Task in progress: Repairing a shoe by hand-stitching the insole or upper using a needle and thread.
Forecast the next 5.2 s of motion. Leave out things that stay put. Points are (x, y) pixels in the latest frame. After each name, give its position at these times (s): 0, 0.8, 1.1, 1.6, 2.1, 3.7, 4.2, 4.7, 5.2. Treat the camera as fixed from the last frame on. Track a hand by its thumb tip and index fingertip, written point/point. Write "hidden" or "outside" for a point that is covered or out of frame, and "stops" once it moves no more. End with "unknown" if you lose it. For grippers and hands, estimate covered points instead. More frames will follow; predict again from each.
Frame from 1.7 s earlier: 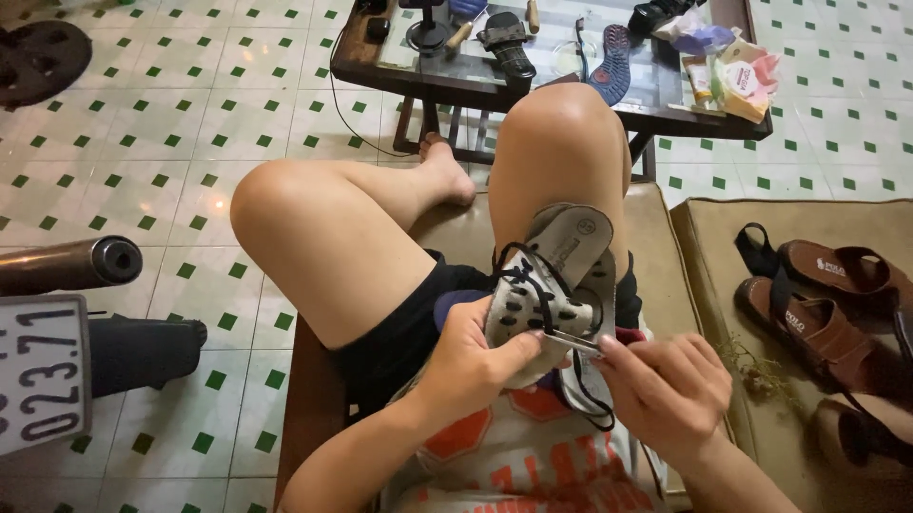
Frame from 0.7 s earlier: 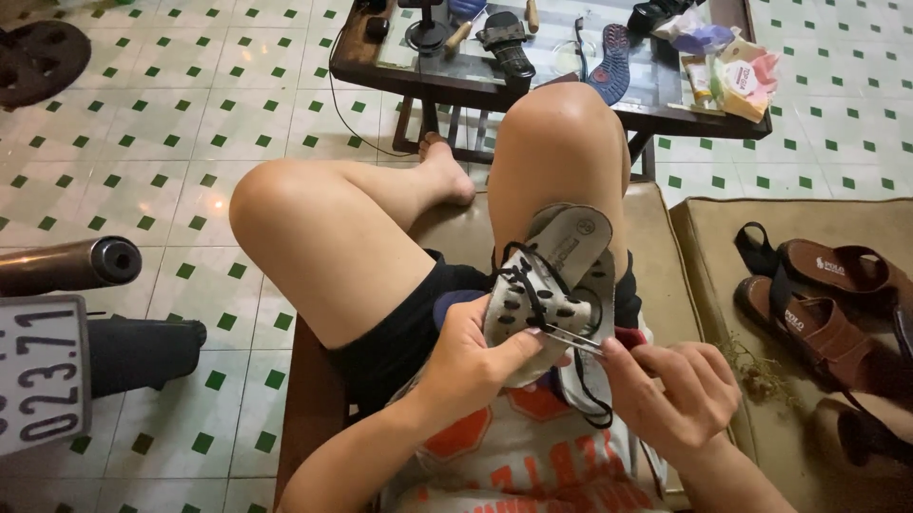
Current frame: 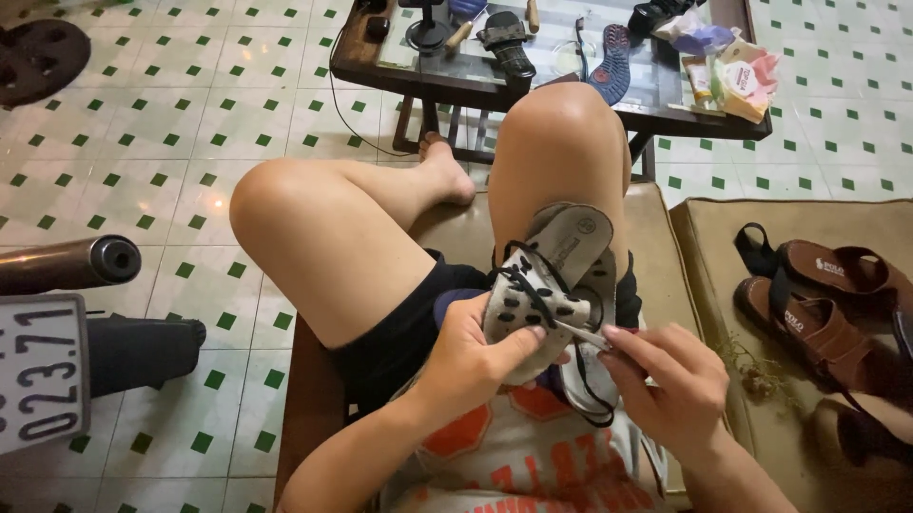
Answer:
white shoe upper with black laces and grey insole: (536, 304) (538, 303) (539, 303) (537, 304) (538, 306) (555, 316) (573, 327) (579, 330) (579, 335)
metal tweezers: (588, 336) (584, 339) (589, 338) (589, 341) (588, 338) (647, 312) (669, 307) (674, 322) (676, 329)
left hand: (546, 330)/(558, 320) (549, 332)/(561, 318) (548, 345)/(562, 326) (545, 340)/(561, 322) (546, 340)/(560, 327) (558, 371)/(566, 356) unknown
right hand: (606, 354)/(608, 333) (600, 350)/(596, 341) (612, 356)/(602, 346) (608, 346)/(598, 355) (602, 355)/(602, 337) (609, 336)/(605, 357) (624, 325)/(626, 343) (630, 334)/(628, 346) (630, 338)/(627, 357)

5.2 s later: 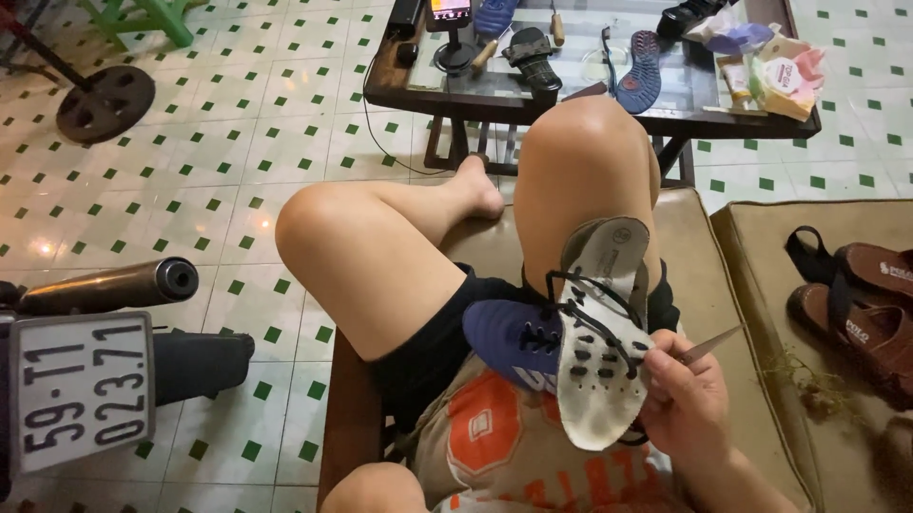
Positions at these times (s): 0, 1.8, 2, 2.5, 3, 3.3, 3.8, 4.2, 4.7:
white shoe upper with black laces and grey insole: (603, 352) (601, 365) (582, 360) (574, 352) (560, 338) (535, 332) stops
metal tweezers: (706, 346) (713, 373) (696, 379) (673, 402) (616, 410) (651, 365) (601, 366) stops
left hand: (529, 207)/(516, 203) (556, 464)/(513, 468) (584, 384)/(562, 324) (559, 357)/(549, 347) (568, 380)/(576, 367) (546, 367)/(560, 360) stops
right hand: (656, 355)/(655, 375) (653, 376)/(649, 388) (637, 380)/(631, 394) (614, 384)/(614, 398) (624, 378)/(619, 358) (644, 379)/(634, 352) (626, 391)/(603, 360) stops

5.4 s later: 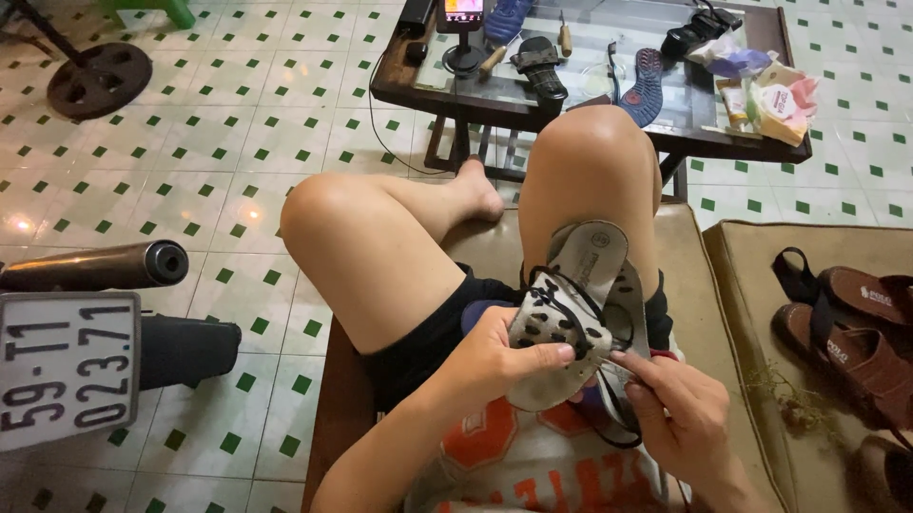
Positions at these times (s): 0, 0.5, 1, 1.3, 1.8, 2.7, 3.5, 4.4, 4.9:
metal tweezers: (615, 359) (624, 364) (605, 361) (596, 358) (603, 360) stops
left hand: (574, 355)/(582, 348) (565, 343)/(575, 341) (564, 341)/(579, 344) (561, 341)/(575, 345) (573, 363)/(574, 351) stops
right hand: (635, 381)/(618, 356) (646, 385)/(635, 361) (628, 385)/(622, 354) (627, 387)/(613, 364) (623, 379)/(614, 368) (632, 370)/(618, 354) (621, 371)/(616, 357) stops

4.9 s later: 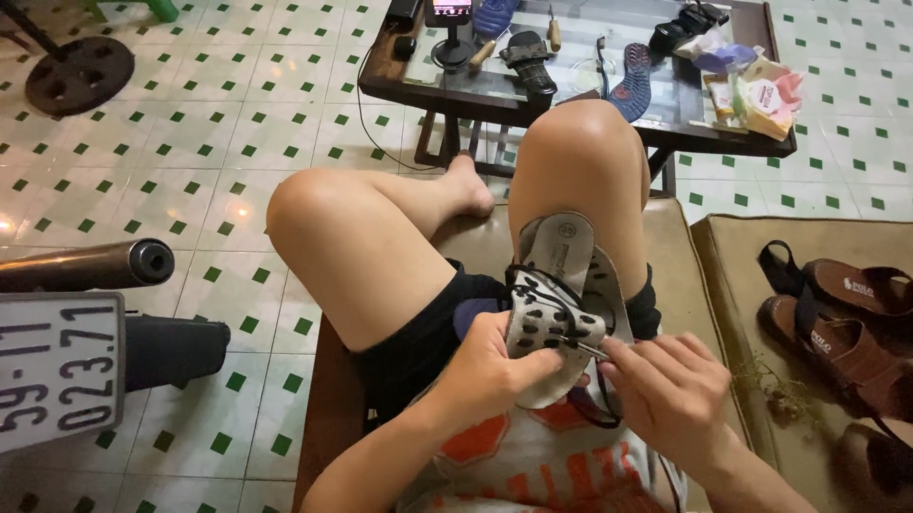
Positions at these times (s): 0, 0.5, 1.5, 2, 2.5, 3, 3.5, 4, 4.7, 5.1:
metal tweezers: (595, 351) (618, 338) (596, 343) (600, 348) (588, 343) (600, 339) (588, 340) (592, 342) (598, 342) (603, 343)
left hand: (567, 353)/(576, 347) (564, 343)/(574, 332) (566, 342)/(575, 333) (569, 348)/(580, 339) (566, 344)/(577, 335) (560, 341)/(569, 331) (564, 341)/(575, 331) (564, 339)/(574, 329) (563, 339)/(574, 332) (557, 336)/(569, 324)
right hand: (605, 361)/(602, 343) (644, 338)/(638, 342) (628, 339)/(608, 348) (613, 363)/(603, 339) (613, 347)/(603, 343) (618, 347)/(615, 336) (612, 349)/(604, 337) (617, 345)/(608, 347) (620, 344)/(614, 346) (631, 338)/(618, 352)

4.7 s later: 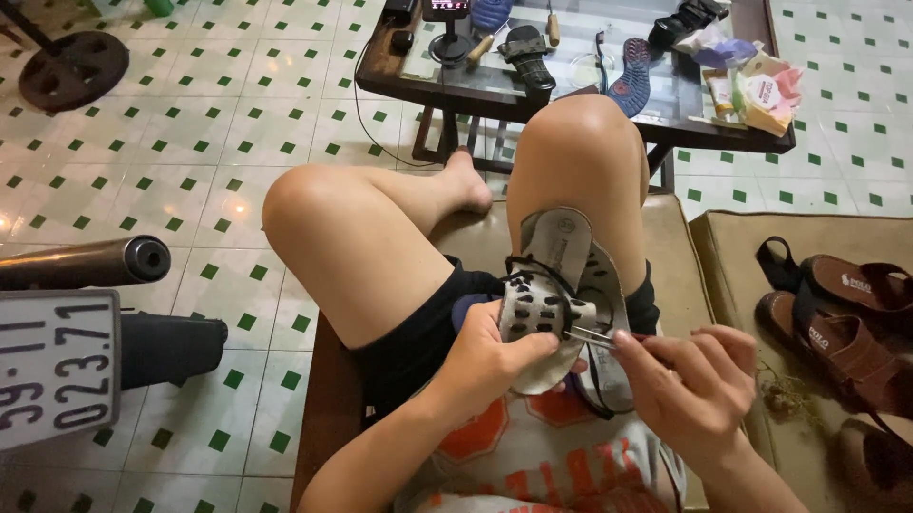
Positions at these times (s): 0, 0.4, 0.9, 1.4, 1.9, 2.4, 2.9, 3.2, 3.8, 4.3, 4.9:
right hand: (620, 341)/(614, 343) (631, 335)/(618, 349) (610, 348)/(601, 331) (628, 338)/(608, 345) (615, 350)/(615, 336) (612, 346)/(603, 336) (620, 343)/(611, 344) (614, 359)/(606, 354) (631, 351)/(621, 357) (624, 352)/(610, 351) (618, 355)/(617, 344)

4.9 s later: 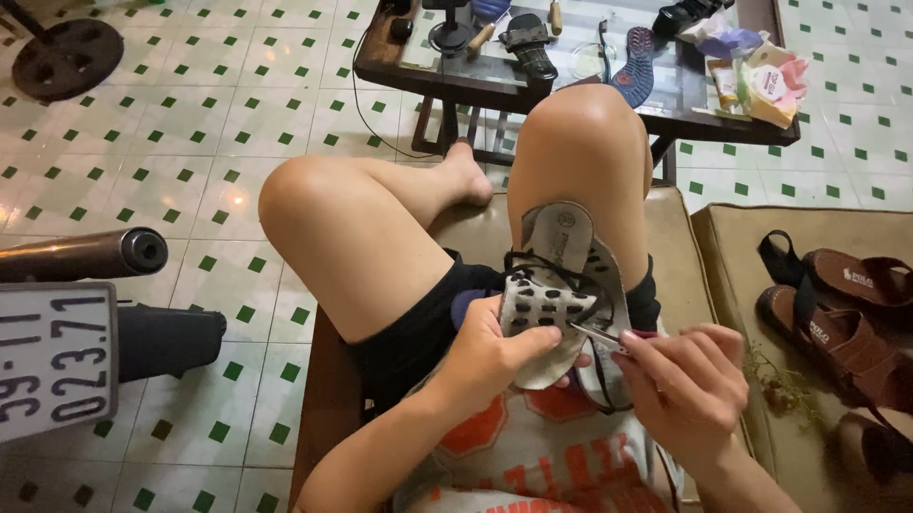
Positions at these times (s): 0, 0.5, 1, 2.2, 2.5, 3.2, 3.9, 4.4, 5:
left hand: (564, 331)/(576, 321) (562, 329)/(575, 316) (566, 334)/(577, 325) (565, 327)/(574, 320) (565, 329)/(577, 320) (554, 317)/(565, 305) (567, 327)/(579, 318) (573, 338)/(587, 331) (577, 346)/(590, 335)
right hand: (620, 350)/(619, 339) (624, 342)/(613, 345) (617, 355)/(612, 334) (609, 344)/(608, 341) (622, 348)/(620, 335) (651, 350)/(639, 358) (597, 347)/(605, 348) (627, 348)/(614, 335) (623, 350)/(615, 329)

